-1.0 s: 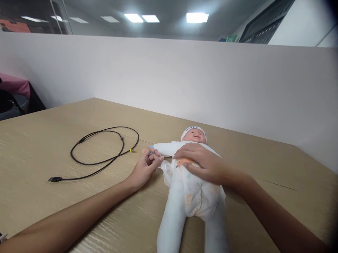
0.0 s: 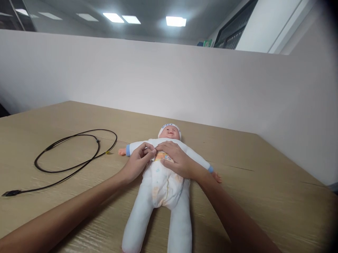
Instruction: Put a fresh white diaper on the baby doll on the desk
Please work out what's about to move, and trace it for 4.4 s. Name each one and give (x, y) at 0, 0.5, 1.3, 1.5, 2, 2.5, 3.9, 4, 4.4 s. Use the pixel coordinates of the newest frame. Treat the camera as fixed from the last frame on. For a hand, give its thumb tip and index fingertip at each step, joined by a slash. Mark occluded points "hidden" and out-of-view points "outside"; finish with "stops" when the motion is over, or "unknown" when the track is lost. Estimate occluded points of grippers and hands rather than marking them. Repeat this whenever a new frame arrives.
left hand: (159, 149)/(154, 152) (160, 148)/(154, 150) (154, 146)/(156, 157) (154, 154)/(157, 156) (160, 154)/(158, 155) (158, 155)/(155, 153) (156, 156)/(155, 161) (157, 157)/(156, 163) (158, 157)/(156, 165)

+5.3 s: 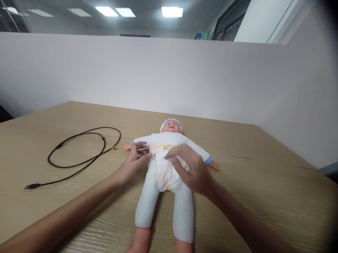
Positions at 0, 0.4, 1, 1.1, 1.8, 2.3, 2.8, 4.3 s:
left hand: (152, 154)/(149, 147) (154, 192)/(156, 191) (167, 185)/(165, 181) (166, 185)/(168, 180) (169, 192)/(162, 177) (168, 188)/(165, 175) (165, 185)/(164, 178) (162, 196)/(163, 182)
right hand: (172, 159)/(166, 162) (183, 217)/(178, 220) (181, 189)/(182, 193) (180, 190)/(179, 190) (183, 191)/(188, 184) (180, 189)/(183, 190) (180, 181)/(188, 191) (175, 199)/(175, 187)

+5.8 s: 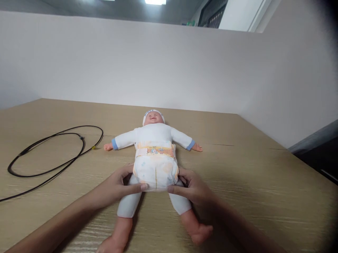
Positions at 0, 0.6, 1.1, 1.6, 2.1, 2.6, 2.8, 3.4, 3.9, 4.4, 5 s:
left hand: (148, 184)/(153, 171) (146, 181)/(152, 168) (147, 176)/(152, 165) (153, 176)/(152, 177) (154, 190)/(152, 173) (141, 193)/(149, 178) (145, 193)/(150, 178) (146, 191)/(149, 184) (146, 193)/(152, 178) (147, 178)/(154, 172) (149, 178)/(152, 169)
right hand: (166, 188)/(162, 176) (168, 180)/(161, 171) (164, 177)/(159, 173) (158, 187)/(160, 179) (157, 193)/(157, 183) (163, 193)/(160, 186) (163, 193)/(159, 185) (160, 194)/(157, 183) (161, 192)/(158, 179) (162, 185)/(160, 172) (162, 182)/(158, 173)

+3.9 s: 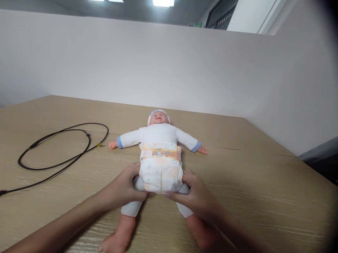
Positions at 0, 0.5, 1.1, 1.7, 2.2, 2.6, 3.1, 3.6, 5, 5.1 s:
left hand: (150, 194)/(157, 179) (152, 179)/(159, 173) (154, 179)/(157, 170) (147, 192)/(155, 182) (146, 193)/(152, 184) (154, 193)/(158, 180) (157, 189)/(159, 177) (156, 179)/(157, 178) (156, 179)/(159, 174) (155, 179)/(158, 171)
right hand: (165, 193)/(163, 181) (168, 186)/(165, 173) (167, 183)/(163, 174) (162, 196)/(160, 184) (163, 195)/(162, 185) (162, 191)/(161, 180) (164, 185)/(161, 177) (164, 186)/(161, 178) (164, 196)/(162, 186) (165, 195)/(162, 181)

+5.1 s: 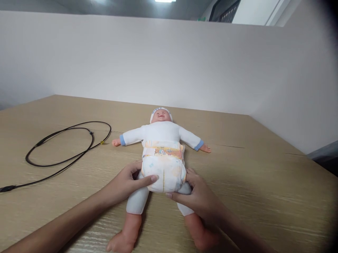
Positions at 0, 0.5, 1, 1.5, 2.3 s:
left hand: (158, 176)/(161, 169) (152, 166)/(150, 168) (144, 145)/(146, 141) (154, 142)/(151, 144) (134, 138)/(131, 130)
right hand: (168, 193)/(165, 178) (176, 183)/(173, 168) (191, 150)/(187, 146) (180, 144)/(182, 149) (197, 144)/(198, 137)

